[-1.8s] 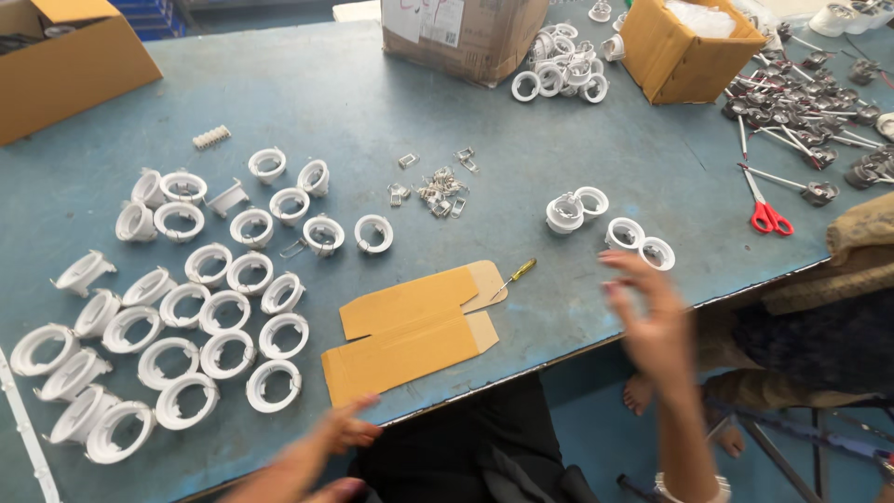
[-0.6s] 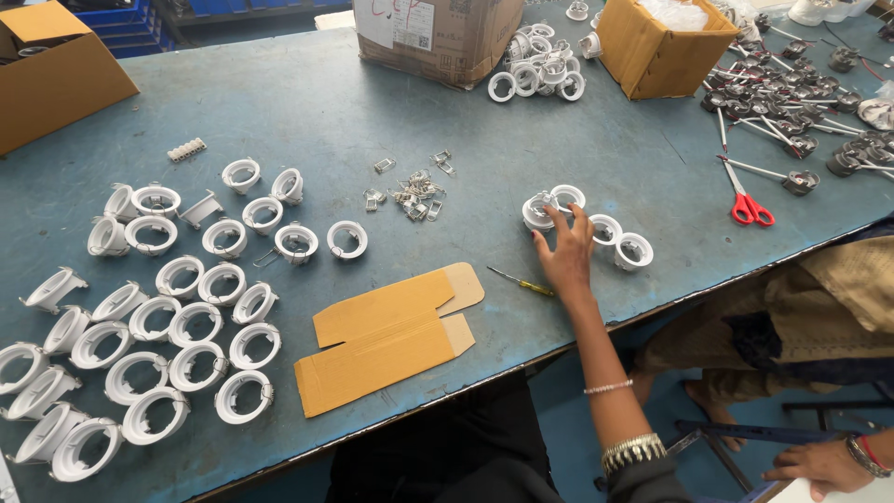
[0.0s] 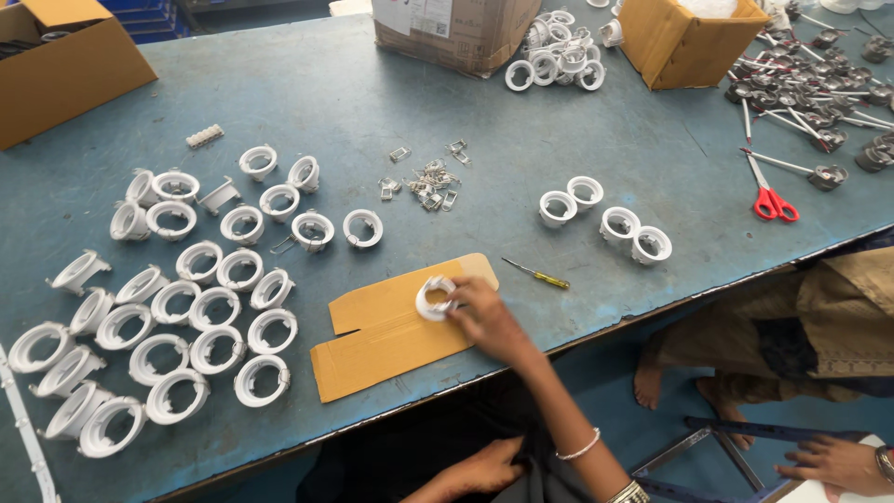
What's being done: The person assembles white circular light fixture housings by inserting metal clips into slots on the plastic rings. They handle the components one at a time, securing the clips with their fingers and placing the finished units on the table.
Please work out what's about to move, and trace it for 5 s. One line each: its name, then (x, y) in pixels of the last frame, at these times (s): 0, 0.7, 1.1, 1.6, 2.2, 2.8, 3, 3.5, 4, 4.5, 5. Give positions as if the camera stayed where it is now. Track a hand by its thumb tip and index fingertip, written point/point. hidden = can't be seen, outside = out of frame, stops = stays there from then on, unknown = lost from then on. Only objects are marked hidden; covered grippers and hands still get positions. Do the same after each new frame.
white plastic ring housing: (437, 298) (426, 299) (412, 279) (378, 270) (377, 273) (386, 278) (398, 290) (401, 290) (398, 285) (409, 287) (406, 286)
metal spring clip: (398, 154) (398, 154) (398, 154) (398, 154) (372, 151) (419, 253) (429, 258) (417, 266) hidden hidden hidden
left hand: (520, 472)/(537, 444) (410, 287)/(413, 274) (397, 276)/(423, 259) (353, 241)/(391, 257) (353, 239)/(389, 259) (383, 251)/(397, 258) (404, 262)/(417, 271) (409, 265)/(422, 272) (417, 272)/(419, 272) (424, 271)/(427, 276) (417, 270)/(422, 273)
right hand: (452, 313)/(453, 297) (442, 318)/(441, 303) (440, 291)/(430, 277) (399, 155)/(394, 146) (376, 152)/(370, 149) (422, 250)/(414, 240) (430, 263)/(424, 247) (429, 272)/(418, 257) (426, 272)/(420, 261) (435, 270)/(431, 261) (427, 271)/(428, 265)

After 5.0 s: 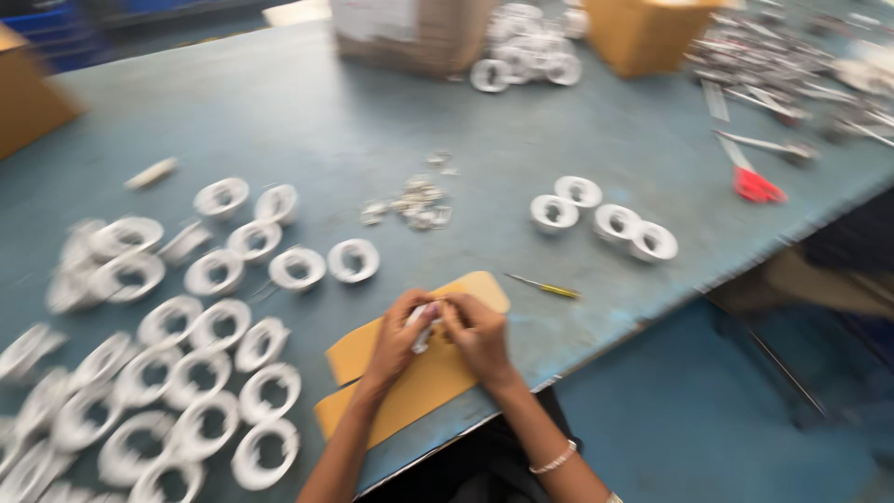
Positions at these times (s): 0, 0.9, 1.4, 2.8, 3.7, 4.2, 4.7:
white plastic ring housing: (420, 326) (404, 330) (384, 321) (399, 325) (404, 328) (407, 319) (413, 323)
metal spring clip: hidden (410, 317) (419, 304) (417, 319) (415, 322) (424, 333) (433, 344)
left hand: (431, 307)/(434, 308) (405, 302)/(413, 306) (353, 288)/(392, 301) (398, 311)/(407, 314) (406, 306)/(415, 309) (432, 309)/(429, 314) (438, 316)/(436, 320)
right hand: (442, 307)/(442, 300) (416, 326)/(414, 304) (430, 315)/(418, 300) (429, 327)/(414, 334) (428, 325)/(416, 331) (431, 327)/(422, 339) (443, 329)/(429, 340)

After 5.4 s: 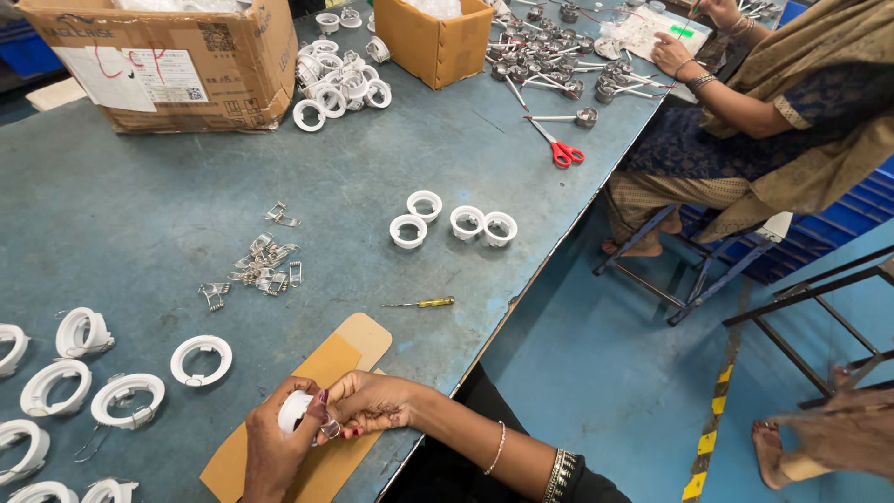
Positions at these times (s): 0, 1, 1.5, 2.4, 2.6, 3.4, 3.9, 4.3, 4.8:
white plastic ring housing: (298, 414) (302, 421) (300, 440) (303, 431) (303, 425) (305, 416) (307, 410) (314, 409) (303, 407)
metal spring clip: (330, 426) (315, 412) (306, 404) (332, 407) (328, 399) (328, 388) (326, 389) (333, 391) (315, 387)
left hand: (324, 397)/(317, 397) (296, 384)/(288, 374) (290, 399)/(316, 394) (309, 403)/(318, 400) (307, 396)/(321, 398) (309, 400)/(314, 392) (319, 398)/(315, 391) (328, 398)/(320, 395) (310, 393)/(304, 385)
right hand: (329, 414)/(326, 421) (316, 391)/(319, 395) (307, 404)/(308, 402) (330, 409)/(328, 411) (328, 398)/(336, 405) (332, 388)/(328, 393) (334, 383)/(333, 377) (340, 379)/(339, 379) (334, 391)/(320, 382)

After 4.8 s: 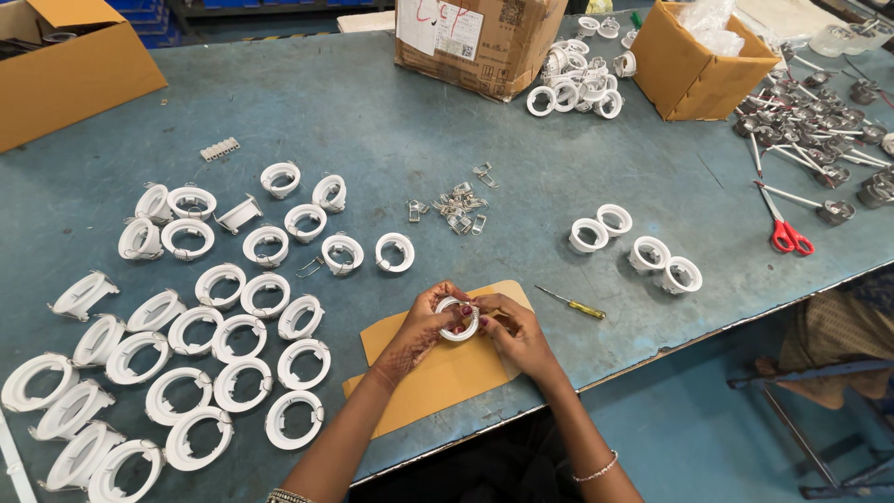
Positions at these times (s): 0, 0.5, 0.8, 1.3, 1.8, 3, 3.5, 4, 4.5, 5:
white plastic ring housing: (457, 319) (436, 299) (434, 318) (446, 336) (458, 340) (444, 299) (467, 305) (461, 306) (457, 317) (457, 314)
metal spring clip: (479, 222) (477, 226) (479, 224) (485, 303) (489, 309) hidden (475, 309) (487, 310) (469, 335) (470, 343)
left hand: (467, 311)/(464, 303) (438, 285)/(437, 277) (436, 279)/(448, 282) (468, 304)/(467, 313) (468, 304)/(470, 314) (436, 277)/(446, 273) (462, 293)/(480, 281) (445, 281)/(482, 284) (451, 292)/(474, 312) (481, 314)/(472, 318)
right hand: (485, 320)/(477, 308) (484, 223)/(495, 227) (480, 228)/(483, 228) (489, 311)/(483, 309) (492, 311)/(494, 307) (490, 311)/(483, 307) (484, 321)/(468, 316) (499, 327)/(481, 322) (483, 343)/(468, 343) (482, 344)/(468, 346)

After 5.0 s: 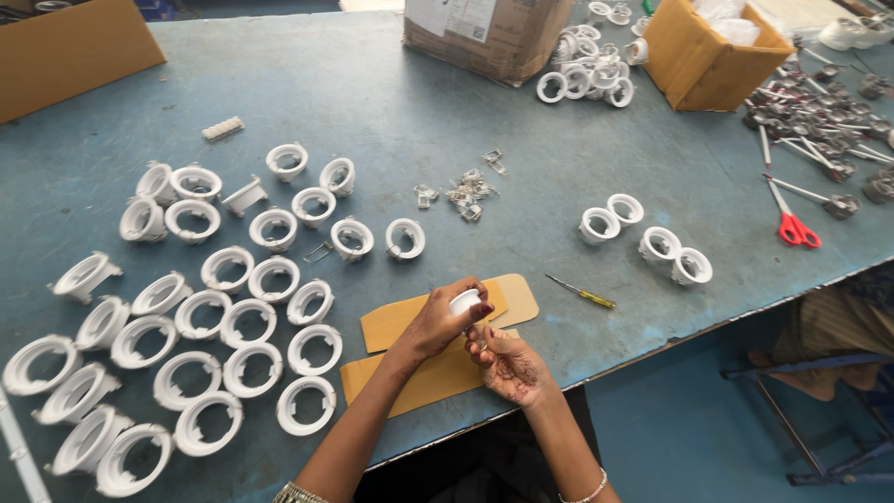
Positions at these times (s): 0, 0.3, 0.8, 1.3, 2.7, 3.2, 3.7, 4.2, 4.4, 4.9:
white plastic ring housing: (467, 303) (467, 311) (474, 321) (459, 309) stops
metal spring clip: (478, 333) (476, 340) (479, 353) (473, 316) (477, 334) (475, 320) (487, 303) (477, 326) (476, 332) (473, 324)
left hand: (492, 303)/(481, 308) (498, 316)/(483, 315) (499, 325)/(487, 325) (479, 290)/(474, 310) (493, 308)/(476, 310) (483, 292)/(476, 317) (453, 269)/(477, 310) (471, 288)/(475, 305) (488, 306)/(475, 307) (481, 293)/(474, 305)
right hand: (489, 334)/(475, 335) (488, 339)/(474, 339) (482, 338)/(470, 339) (482, 302)/(478, 306) (482, 320)/(474, 325) (481, 301)/(478, 306) (490, 304)/(486, 309) (478, 327)/(468, 324) (479, 320)/(469, 325) (478, 302)/(470, 309)

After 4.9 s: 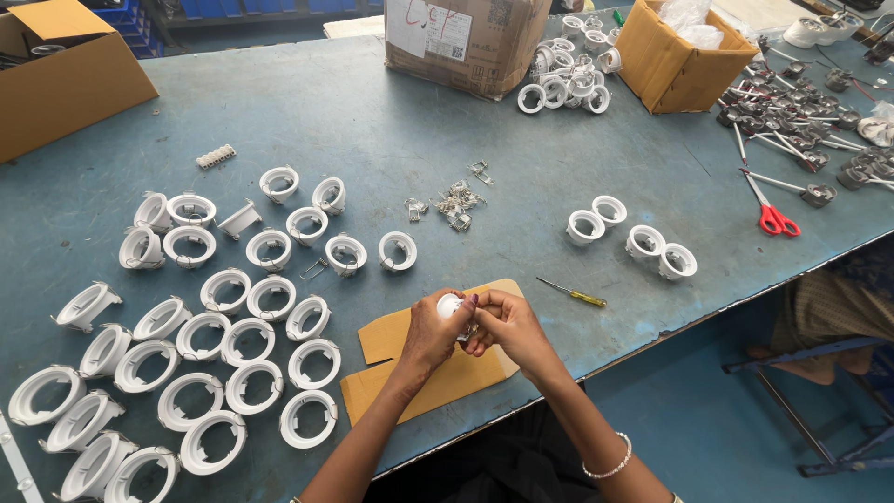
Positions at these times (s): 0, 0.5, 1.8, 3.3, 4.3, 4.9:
white plastic ring housing: (454, 313) (457, 327) (495, 362) (486, 416) (457, 397) (463, 397)
metal spring clip: (469, 328) (472, 306) (517, 360) (495, 398) hidden (485, 423)
left hand: (475, 297)/(470, 310) (461, 289)/(477, 319) (515, 346)/(500, 352) (482, 386)/(486, 388) (482, 380)/(476, 375) (491, 382)/(469, 377)
right hand: (473, 307)/(466, 314) (475, 303)/(475, 306) (522, 355)/(510, 346) (503, 408)/(498, 384) (484, 410)/(474, 409) (488, 405)/(479, 410)

